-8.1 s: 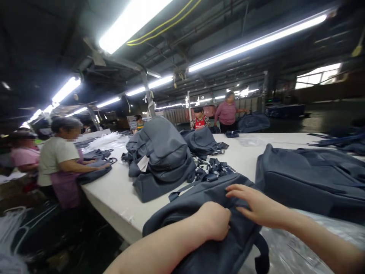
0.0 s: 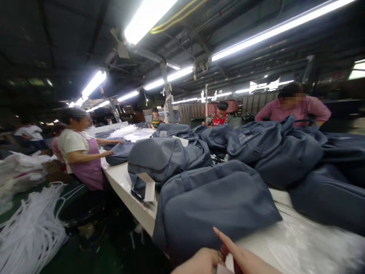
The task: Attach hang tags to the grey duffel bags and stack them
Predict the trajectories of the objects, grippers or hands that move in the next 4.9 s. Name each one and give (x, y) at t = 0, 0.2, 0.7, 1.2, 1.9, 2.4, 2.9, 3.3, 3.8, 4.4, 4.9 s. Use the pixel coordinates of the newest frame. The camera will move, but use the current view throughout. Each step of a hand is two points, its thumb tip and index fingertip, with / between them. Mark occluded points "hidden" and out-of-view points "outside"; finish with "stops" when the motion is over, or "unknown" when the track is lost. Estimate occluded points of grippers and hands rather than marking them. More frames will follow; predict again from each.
grey duffel bag: (214, 209) (214, 209) (214, 209) (214, 209) (214, 209) (214, 209) (214, 209) (203, 207) (198, 212) (207, 223) (213, 229)
bunch of hang tags: (225, 266) (225, 270) (218, 244) (224, 241) (224, 258) outside outside outside (174, 272) outside outside
small white cloth: hidden (195, 268) (199, 243) (218, 258) (208, 258) (204, 253) hidden hidden hidden hidden hidden
left hand: (227, 259)/(223, 262) (213, 242)/(215, 262) (209, 242)/(206, 246) (218, 252)/(222, 244) (213, 245)/(211, 227) (209, 245)/(209, 232) (198, 246)/(203, 268) (175, 249)/(181, 266) (170, 225)/(177, 233) (216, 241)/(222, 237) (199, 217)/(201, 214)

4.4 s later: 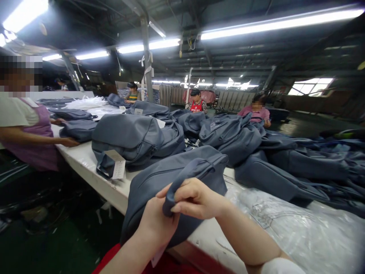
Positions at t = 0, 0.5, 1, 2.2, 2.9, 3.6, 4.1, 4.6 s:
bunch of hang tags: (160, 253) (164, 238) (170, 199) (176, 201) (181, 198) (170, 196) stops
small white cloth: hidden hidden (149, 205) (158, 213) (134, 210) (110, 207) (139, 219) (95, 251)
left hand: (179, 203)/(184, 200) (167, 186)/(169, 185) (158, 175)/(159, 176) (156, 182)/(162, 183) (151, 179)/(148, 187) (113, 180)/(114, 180) (141, 204)/(141, 188) (102, 221)/(101, 219)
right hand: (176, 206)/(169, 210) (172, 189)/(169, 187) (185, 206)/(171, 191) (177, 204)/(175, 202) (184, 196)/(185, 204) (188, 191)/(188, 187) (165, 219)/(165, 200) (185, 172)/(179, 149)

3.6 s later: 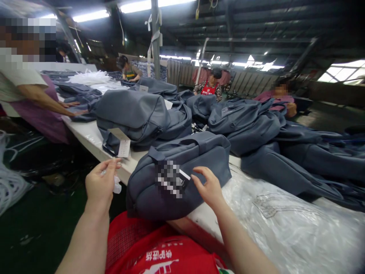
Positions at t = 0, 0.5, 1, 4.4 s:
small white cloth: (115, 183) (143, 199) (104, 218) hidden
left hand: (116, 158)/(118, 158) (145, 185)/(146, 169) (108, 194)/(108, 192) (157, 166)/(158, 165)
right hand: (193, 175)/(193, 172) (169, 202)/(170, 184) (191, 157)/(186, 132) (179, 201)/(174, 191)

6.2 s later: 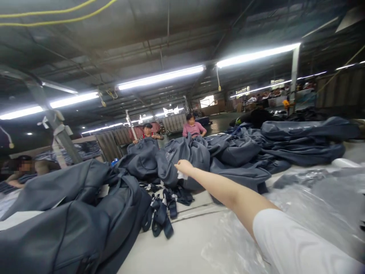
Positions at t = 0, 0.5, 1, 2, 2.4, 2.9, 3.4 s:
small white cloth: (182, 174) (183, 163) (188, 270) (188, 265) (185, 258) outside outside
grey duffel bag: (178, 161) (172, 162) (156, 263) hidden hidden hidden hidden
right hand: (175, 165)/(179, 167) (180, 154)/(182, 156) (168, 239)/(180, 244) (178, 260)/(150, 239) (178, 258)/(152, 246) outside outside

